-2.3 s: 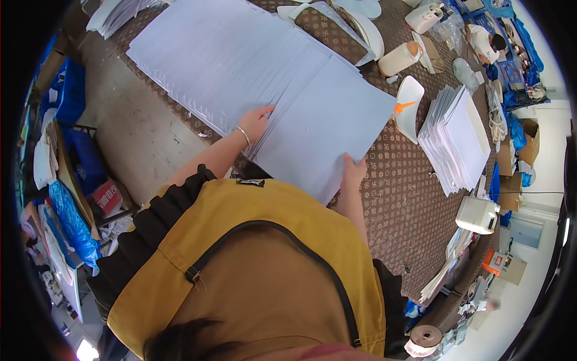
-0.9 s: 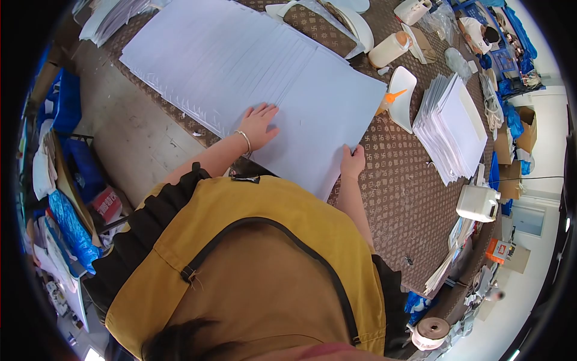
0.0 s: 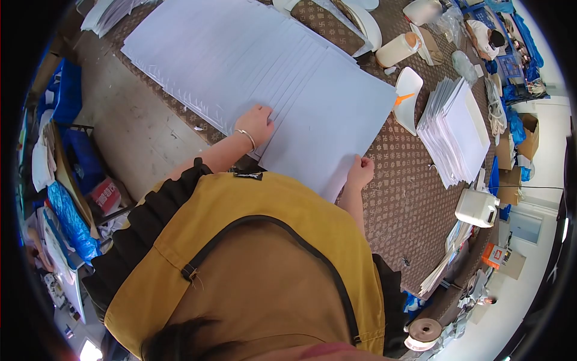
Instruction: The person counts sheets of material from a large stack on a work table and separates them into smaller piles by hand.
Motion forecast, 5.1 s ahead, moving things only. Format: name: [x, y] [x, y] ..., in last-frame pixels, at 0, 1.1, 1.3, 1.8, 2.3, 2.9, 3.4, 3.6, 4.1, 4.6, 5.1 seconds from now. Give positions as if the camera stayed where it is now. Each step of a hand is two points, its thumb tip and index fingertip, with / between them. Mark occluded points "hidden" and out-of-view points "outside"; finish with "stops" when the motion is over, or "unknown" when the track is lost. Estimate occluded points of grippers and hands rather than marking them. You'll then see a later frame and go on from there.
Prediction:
fanned row of white sheets: [266, 88] [266, 83] [260, 74] stops
stack of white sheets with patterned backs: [108, 13] [108, 13] [108, 13] [108, 13] outside outside hidden hidden [165, 109] [317, 279] [373, 209]
left hand: [270, 122]/[270, 111] [247, 133]/[255, 127] [216, 140]/[223, 137] [131, 52]/[131, 35] [115, 1]/outside outside unknown
right hand: [357, 155]/[360, 160] [279, 191]/[298, 182] [272, 189]/[294, 183] [236, 201]/[251, 203] [183, 132]/[196, 132] [145, 115]/[156, 115] [126, 101]/[134, 100] [120, 94]/[126, 94] [161, 146]/[179, 132] [287, 313]/[302, 299] [386, 242]/[385, 239]

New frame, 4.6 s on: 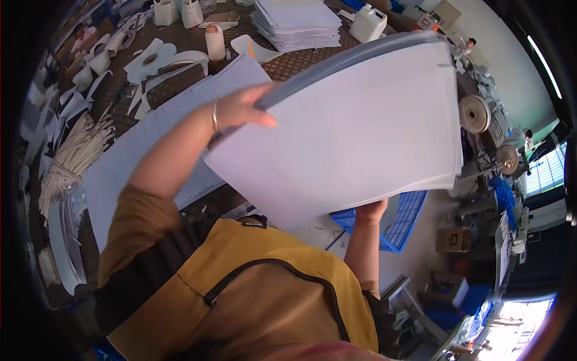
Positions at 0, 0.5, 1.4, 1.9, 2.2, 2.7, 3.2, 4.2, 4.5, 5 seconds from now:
stack of white sheets with patterned backs: [347, 135] [323, 99] [314, 117] [317, 116] [318, 109] [276, 86] [261, 109] [275, 107] [276, 107] [281, 105]
small orange glue bottle: [252, 50] [252, 50] [237, 54] stops
left hand: [275, 124]/[290, 93] [294, 117]/[289, 110] [235, 43]/[229, 48] [288, 100]/[277, 99] [308, 104]/[300, 100] [260, 96]/[246, 97] [249, 116]/[224, 116] [253, 119]/[235, 119] [258, 125]/[241, 122] [267, 125]/[250, 122]
right hand: [383, 184]/[373, 168] [352, 96]/[353, 99] [341, 116]/[347, 116] [341, 115]/[346, 116] [346, 113]/[347, 112] [307, 70]/[304, 66] [294, 101]/[294, 97] [309, 98]/[307, 98] [310, 97]/[307, 98] [314, 99]/[309, 97]

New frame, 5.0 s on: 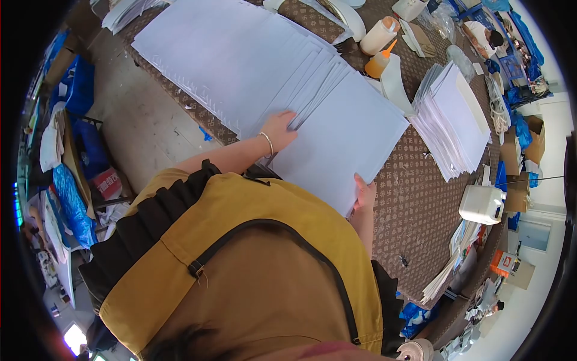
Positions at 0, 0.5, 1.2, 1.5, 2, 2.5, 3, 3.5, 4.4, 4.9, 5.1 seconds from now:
left hand: [294, 132]/[293, 112] [296, 122]/[295, 104] [283, 104]/[284, 101] [288, 97]/[290, 95] [284, 95]/[281, 89] [289, 85]/[287, 85] [285, 88]/[284, 77] [288, 95]/[291, 85] [292, 119]/[292, 110] [297, 133]/[296, 128] [302, 139]/[298, 129]

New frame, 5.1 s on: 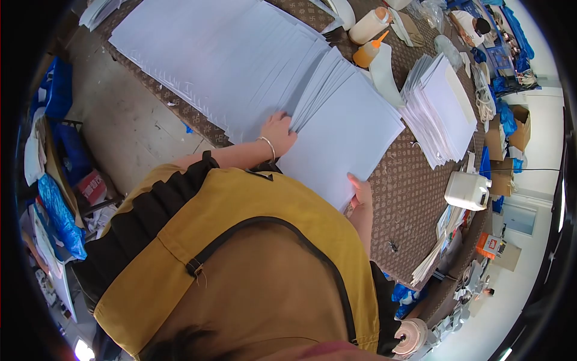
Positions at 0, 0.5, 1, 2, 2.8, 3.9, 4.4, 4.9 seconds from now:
stack of white sheets with patterned backs: [338, 134] [336, 134] [342, 137] [325, 127] [319, 128] [324, 127] stops
left hand: [293, 133]/[288, 123] [289, 130]/[284, 117] [294, 140]/[292, 122] [279, 113]/[275, 105] [270, 103]/[270, 97] [273, 119]/[269, 106] [264, 120]/[267, 110] [264, 110]/[263, 109]
right hand: [350, 174]/[351, 168] [349, 175]/[350, 169] [350, 175]/[359, 170] [358, 185]/[367, 183] [339, 165]/[344, 160] [338, 169]/[343, 163] stops

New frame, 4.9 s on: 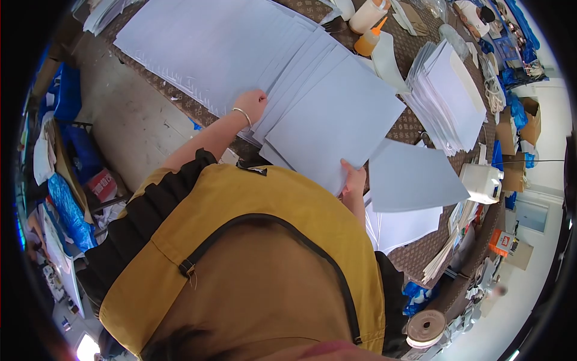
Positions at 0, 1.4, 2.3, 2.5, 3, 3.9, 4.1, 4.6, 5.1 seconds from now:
stack of white sheets with patterned backs: [326, 117] [330, 117] [332, 115] [332, 116] [337, 122] [336, 122] [335, 120] [337, 122] [336, 113]
single white sheet: [413, 178] [407, 154] stops
left hand: [264, 100]/[263, 99] [276, 115]/[278, 105] [282, 104]/[274, 107] [282, 105]/[275, 106] [289, 110]/[286, 107] [291, 99]/[287, 99] [291, 99]/[286, 98] [296, 120]/[300, 103] [298, 127]/[303, 108]
right hand: [343, 160]/[348, 155] [348, 159]/[355, 158] [355, 155]/[361, 155] [358, 157]/[366, 158] [359, 166]/[365, 163] [358, 165]/[362, 159] [355, 165]/[359, 160] [363, 166]/[369, 164] [364, 154]/[372, 150]

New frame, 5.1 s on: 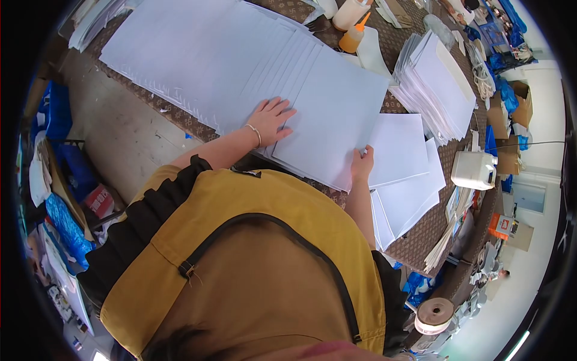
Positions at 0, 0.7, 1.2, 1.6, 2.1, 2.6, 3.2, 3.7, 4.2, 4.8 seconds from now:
stack of white sheets with patterned backs: [325, 113] [293, 83] [293, 83] [293, 83] [293, 83] [293, 83] [293, 83] [293, 83] [288, 83] [270, 86]
single white sheet: [400, 148] [393, 155] [421, 166] [365, 126] [340, 125] [337, 121] [328, 119] [331, 115] [333, 117] [321, 118]
left hand: [288, 130]/[292, 110] [286, 132]/[295, 116] [306, 142]/[302, 114] [301, 141]/[302, 116] [310, 128]/[312, 108] [317, 134]/[319, 113] unknown
right hand: [356, 150]/[364, 146] [393, 182]/[397, 191] [420, 195]/[424, 194] [381, 154]/[384, 146] [361, 149]/[367, 145] [389, 94]/[384, 98] [381, 85]/[382, 90] [361, 149]/[361, 153] [363, 143]/[365, 147] [349, 157]/[355, 156]

